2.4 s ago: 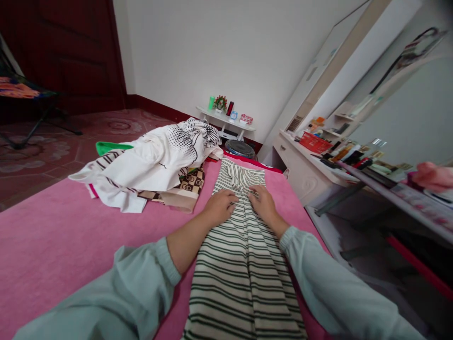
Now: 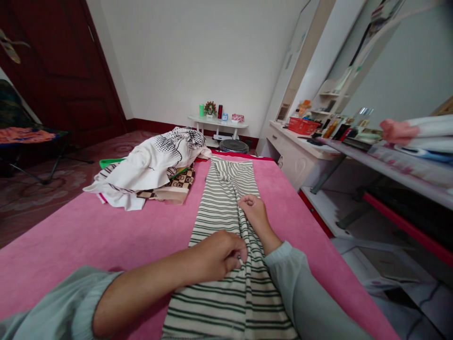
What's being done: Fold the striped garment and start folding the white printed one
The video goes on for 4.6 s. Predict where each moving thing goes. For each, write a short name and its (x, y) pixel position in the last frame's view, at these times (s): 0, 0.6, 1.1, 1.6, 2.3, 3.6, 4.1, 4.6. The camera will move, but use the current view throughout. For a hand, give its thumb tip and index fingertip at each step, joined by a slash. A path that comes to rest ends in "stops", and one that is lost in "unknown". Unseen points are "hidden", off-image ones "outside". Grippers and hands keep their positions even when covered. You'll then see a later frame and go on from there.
green and white striped garment: (229, 229) (228, 236) (229, 245) (227, 245) (230, 242) (226, 217) (221, 222) (231, 208)
left hand: (237, 265)/(244, 267) (226, 204)/(233, 197) (225, 202)/(236, 193) (224, 201)/(236, 193) (220, 202)/(232, 202) (180, 262)/(206, 250) (187, 311)/(202, 320) (211, 178)/(208, 169)
right hand: (240, 201)/(240, 203) (236, 205)/(235, 206) (227, 219)/(225, 211) (230, 240)/(236, 247) (255, 292)/(243, 291) unknown

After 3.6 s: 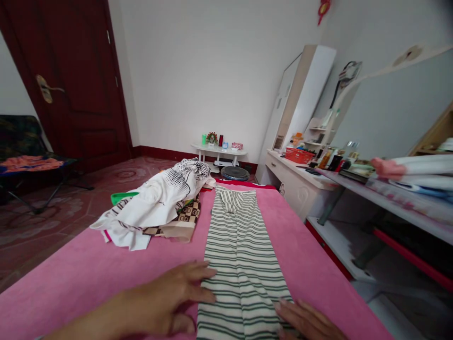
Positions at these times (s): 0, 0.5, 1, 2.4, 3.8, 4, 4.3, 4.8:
green and white striped garment: (239, 260) (239, 270) (239, 246) (235, 248) (241, 242) (244, 243) (245, 239) (239, 236)
left hand: (190, 322)/(220, 305) outside (219, 212)/(215, 202) (232, 217)/(228, 206) (218, 242)/(218, 233) (234, 248)/(239, 236) (237, 254)/(239, 233) (234, 247)/(225, 229)

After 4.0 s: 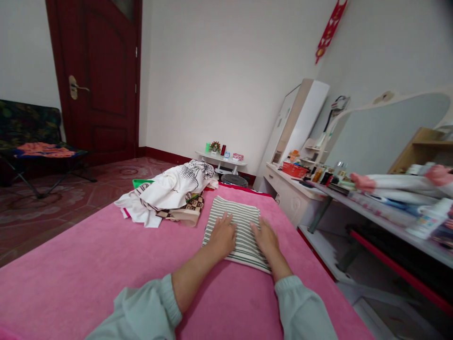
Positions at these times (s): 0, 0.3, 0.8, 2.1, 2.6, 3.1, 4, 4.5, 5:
green and white striped garment: (241, 231) (242, 228) (236, 227) (233, 230) (233, 230) (236, 230) (250, 229) (244, 232) (237, 234)
left hand: (233, 234)/(237, 226) (235, 240)/(237, 225) (232, 234)/(225, 221) (225, 217)/(218, 208) (218, 229)/(214, 221) (224, 222)/(226, 213) (227, 220)/(231, 217) (227, 226)/(240, 215) (211, 223)/(212, 225)

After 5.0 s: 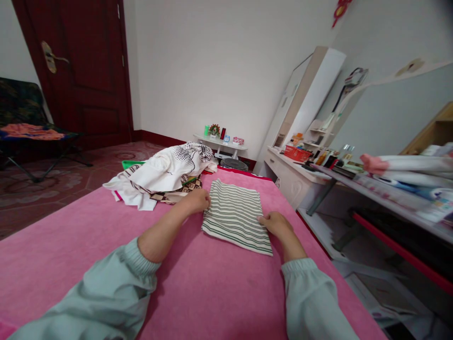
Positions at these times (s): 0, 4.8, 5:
green and white striped garment: (236, 217) (248, 224) (253, 225)
left hand: (209, 206)/(211, 208) (235, 205)/(237, 204) (225, 204)/(222, 195)
right hand: (258, 217)/(265, 223) (252, 215)/(251, 211) (259, 209)/(252, 208)

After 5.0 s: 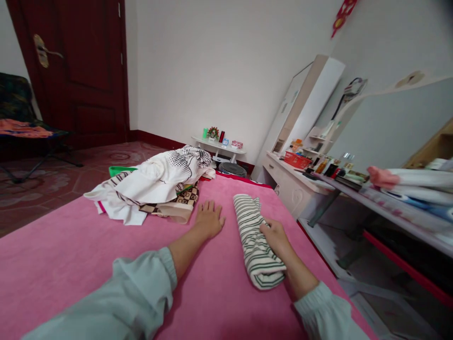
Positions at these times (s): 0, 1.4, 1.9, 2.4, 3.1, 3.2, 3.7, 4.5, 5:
green and white striped garment: (254, 240) (272, 201) (268, 198) stops
white garment with black dot print: (163, 173) (163, 173) (163, 173) (163, 173) (163, 173) (163, 173) (163, 173) (173, 171) (175, 175)
right hand: (262, 223)/(254, 221) (280, 195)/(280, 201) (253, 207)/(254, 201) (280, 211)/(285, 205) (261, 210)/(263, 204) (262, 210)/(267, 205) (238, 222)/(243, 214) (243, 222)/(241, 215) (243, 223)/(241, 217)

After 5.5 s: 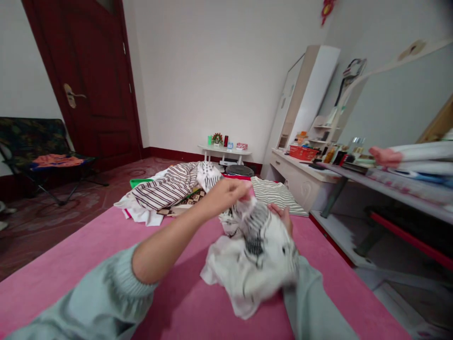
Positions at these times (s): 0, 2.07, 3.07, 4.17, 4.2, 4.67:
white garment with black dot print: (249, 250) (241, 239) (248, 204) (207, 210) (205, 210) (213, 206)
left hand: (250, 187)/(250, 202) (188, 180)/(186, 179) (218, 197)/(219, 192) (184, 177)/(187, 177) (182, 177)/(185, 176) (186, 180)/(185, 181)
right hand: (287, 206)/(269, 203) (289, 190)/(289, 190) (281, 190)/(282, 186) (256, 200)/(261, 192) (252, 204)/(257, 194) (249, 197)/(245, 198)

